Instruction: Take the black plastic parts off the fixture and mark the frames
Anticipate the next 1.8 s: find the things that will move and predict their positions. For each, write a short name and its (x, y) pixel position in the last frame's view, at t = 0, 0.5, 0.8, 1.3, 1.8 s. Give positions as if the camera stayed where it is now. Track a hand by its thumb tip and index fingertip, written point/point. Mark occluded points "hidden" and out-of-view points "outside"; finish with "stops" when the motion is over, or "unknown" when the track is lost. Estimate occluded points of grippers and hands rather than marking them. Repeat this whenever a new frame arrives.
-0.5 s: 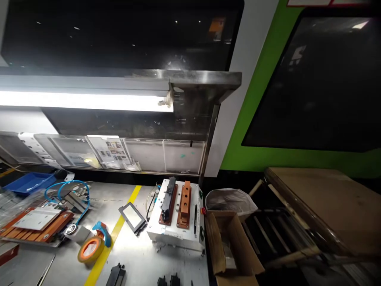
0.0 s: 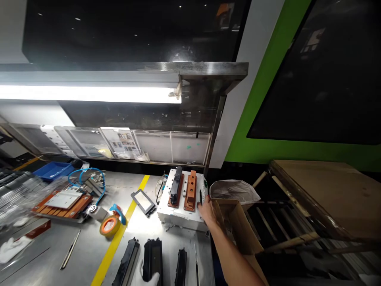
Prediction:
black marker pen: (201, 198) (228, 274) outside (225, 285) outside
black plastic frame: (163, 273) outside outside outside hidden
right hand: (202, 204)/(206, 197) (217, 255)/(212, 247) (212, 268)/(202, 273) (203, 267)/(205, 278) (202, 277)/(202, 283)

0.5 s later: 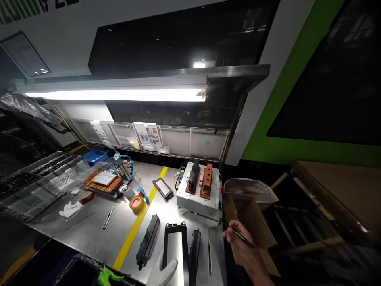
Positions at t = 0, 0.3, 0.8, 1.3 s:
black marker pen: (241, 237) (232, 239) (238, 237) (237, 242)
black plastic frame: (176, 254) (190, 264) (195, 271) hidden
left hand: (172, 257)/(172, 249) (190, 275)/(186, 254) outside/(190, 261) unknown
right hand: (231, 226)/(227, 222) (228, 228)/(219, 234) (220, 228)/(221, 238) (219, 232)/(219, 239)

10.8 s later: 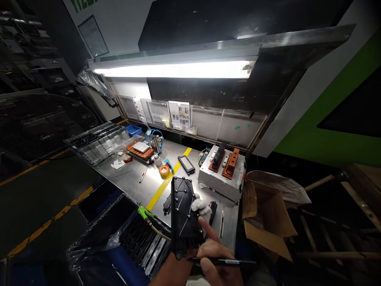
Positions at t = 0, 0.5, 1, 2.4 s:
black marker pen: (223, 261) (251, 255) (273, 250) (267, 211)
black plastic frame: (211, 215) (211, 215) (214, 207) (237, 227)

